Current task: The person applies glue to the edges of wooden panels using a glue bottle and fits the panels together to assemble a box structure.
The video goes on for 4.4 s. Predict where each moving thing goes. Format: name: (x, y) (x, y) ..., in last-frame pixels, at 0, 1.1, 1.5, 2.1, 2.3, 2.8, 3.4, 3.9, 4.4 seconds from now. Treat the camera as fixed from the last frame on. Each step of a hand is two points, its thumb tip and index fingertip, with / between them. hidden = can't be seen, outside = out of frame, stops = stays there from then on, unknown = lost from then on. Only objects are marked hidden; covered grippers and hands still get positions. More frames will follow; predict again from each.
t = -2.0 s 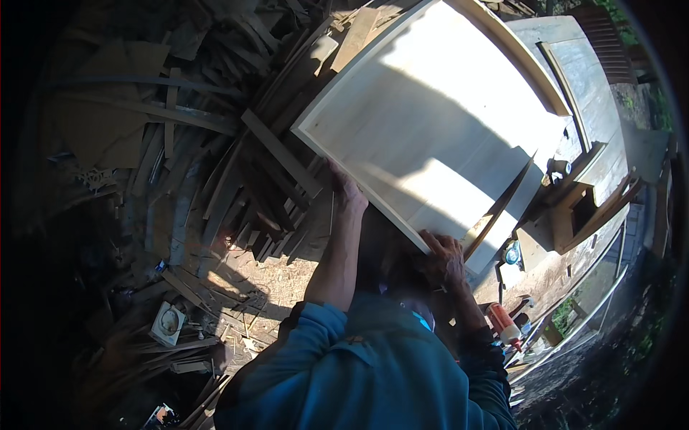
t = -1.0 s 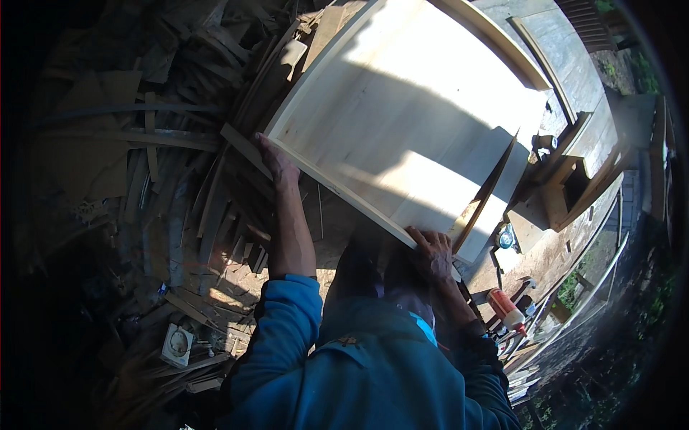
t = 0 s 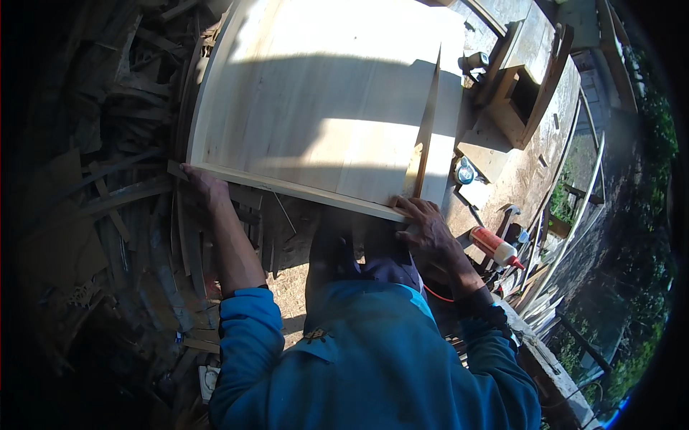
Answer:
long pale wooden plank: (307, 193) (322, 190) (323, 190) (319, 189) (318, 190) (327, 189) (322, 188) (306, 185) (307, 180)
narrow flat wooden board: (444, 134) (450, 126) (453, 123) (453, 126) (453, 126) (457, 134) stops
left hand: (179, 162)/(191, 152) (190, 167)/(205, 155) (193, 164)/(199, 153) (183, 162)/(197, 148) (183, 162)/(197, 148) (195, 162)/(203, 154) (193, 164)/(202, 150) (192, 166)/(198, 160) (206, 160)/(212, 158)
right hand: (407, 224)/(405, 195) (427, 178)/(429, 170) (437, 184)/(438, 174) (428, 188)/(442, 170) (420, 190)/(436, 169) (413, 185)/(425, 163) (398, 199)/(393, 177) (349, 192)/(336, 164) (351, 192)/(348, 166)

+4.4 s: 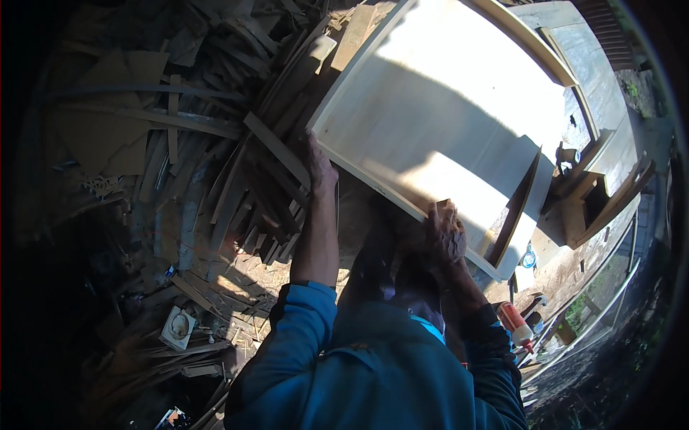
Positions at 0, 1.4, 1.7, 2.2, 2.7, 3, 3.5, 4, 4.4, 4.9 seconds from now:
long pale wooden plank: (393, 197) (394, 194) (403, 205) (417, 216) (419, 220) (417, 220) (416, 224) stops
dark pencil: hidden hidden hidden hidden hidden hidden (520, 285) (512, 228) stops
left hand: (305, 132)/(307, 132) (407, 188)/(396, 155) (414, 205)/(417, 190) (409, 203)/(412, 195) (400, 199)/(415, 191) (397, 200)/(415, 192) (391, 201)/(413, 192) (389, 202)/(412, 191) unknown
right hand: (426, 225)/(434, 201) (436, 222)/(440, 208) (423, 225)/(435, 208) (436, 233)/(445, 211) unknown

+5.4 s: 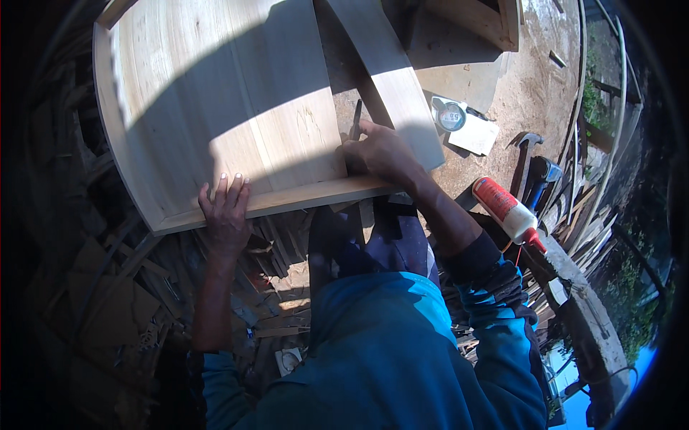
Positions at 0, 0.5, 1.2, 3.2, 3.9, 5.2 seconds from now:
long pale wooden plank: (282, 200) (287, 205) (280, 220) outside outside outside
dark pencil: (356, 118) (469, 110) (463, 177) stops
left hand: (239, 207)/(246, 182) (243, 216)/(253, 191) (231, 221)/(245, 191) outside outside outside
right hand: (350, 144)/(352, 137) (454, 130)/(465, 132) (308, 242)/(308, 187) outside (592, 233)/(609, 230) unknown

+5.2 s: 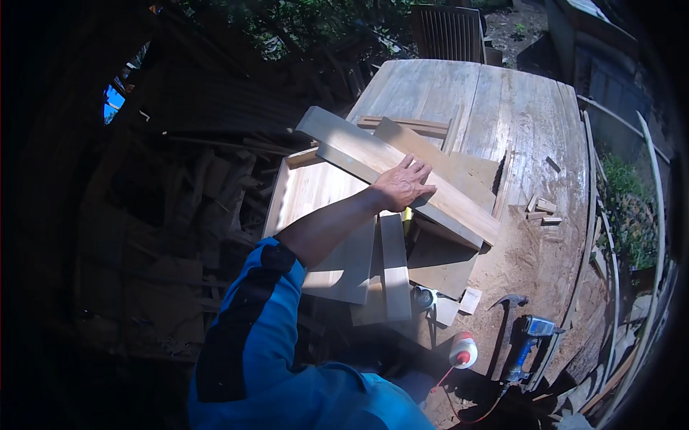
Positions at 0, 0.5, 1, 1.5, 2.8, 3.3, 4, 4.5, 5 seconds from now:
long pale wooden plank: (401, 172) (411, 179) (414, 180) (417, 181) (403, 174) (409, 167) (421, 142) (426, 134) (433, 127)
wooden table saw sled: (431, 213) (431, 213) (431, 213) (431, 213) (431, 213) (415, 201) (428, 173) (432, 164) (438, 157)
left hand: (414, 194)/(435, 187) (398, 198)/(430, 186) (393, 194)/(425, 183) (398, 196)/(428, 182) (404, 203)/(433, 177) (326, 130)/(330, 129) (356, 105)/(354, 106) (361, 96)/(354, 98) (365, 87)/(361, 88)

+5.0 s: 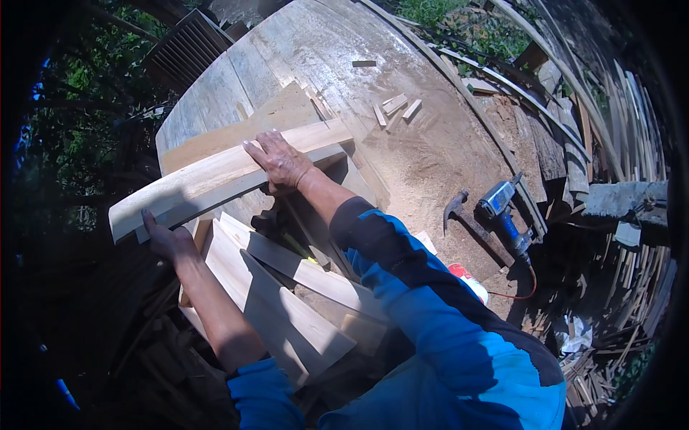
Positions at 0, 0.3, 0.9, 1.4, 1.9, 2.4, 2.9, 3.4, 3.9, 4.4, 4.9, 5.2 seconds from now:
long pale wooden plank: (228, 166) (222, 161) (211, 157) (238, 216) (250, 213) (251, 213) (251, 211) (254, 209) (245, 191) (237, 179) (231, 169) (230, 161)
wooden table saw sled: (262, 177) (257, 170) (250, 161) (281, 214) (284, 215) (284, 216) (284, 216) (285, 215) (277, 200) (273, 190) (267, 180) (265, 174)
left hand: (144, 209)/(145, 207) (142, 200)/(144, 200) (144, 192)/(143, 194) (166, 255)/(176, 253) (177, 255)/(188, 258) (181, 254)/(187, 257) (181, 254)/(186, 255) (180, 253)/(184, 253) (175, 231)/(174, 235) (170, 216)/(167, 217) (165, 206)/(164, 207) (163, 198)/(164, 198)
right hand: (268, 181)/(247, 142) (266, 178)/(243, 137) (263, 168)/(240, 131) (298, 214)/(272, 180) (309, 224)/(285, 181) (309, 226)/(288, 180) (306, 224)/(288, 178) (306, 224)/(290, 177) (295, 209)/(279, 161) (289, 195)/(273, 149) (283, 187)/(268, 140) (280, 180)/(265, 134)

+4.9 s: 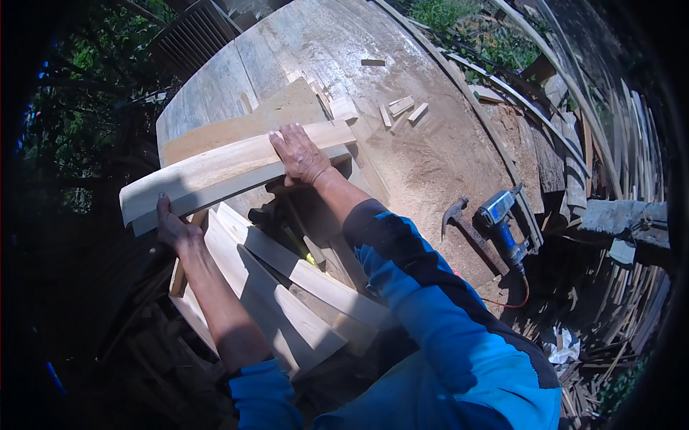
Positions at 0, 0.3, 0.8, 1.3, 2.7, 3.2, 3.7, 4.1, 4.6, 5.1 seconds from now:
long pale wooden plank: (233, 160) (232, 151) (222, 143) (228, 157) (251, 200) (247, 193) (237, 180) (236, 172) (234, 163) (243, 183)
wooden table saw sled: (267, 173) (265, 166) (259, 155) (266, 168) (284, 215) (280, 208) (273, 194) (271, 185) (269, 177) (275, 197)
left hand: (163, 193)/(162, 194) (162, 185)/(162, 185) (164, 175)/(159, 175) (166, 191)/(164, 190) (180, 240)/(185, 240) (175, 229)/(180, 233) (174, 215)/(172, 216) (178, 203)/(174, 202) (166, 196)/(165, 195) (172, 218)/(175, 221)
right hand: (284, 181)/(272, 133) (281, 174)/(269, 126) (276, 163)/(263, 117) (285, 176)/(271, 131) (309, 218)/(293, 169) (303, 212)/(289, 162) (299, 196)/(285, 150) (296, 188)/(284, 142) (288, 182)/(277, 136) (297, 201)/(284, 154)

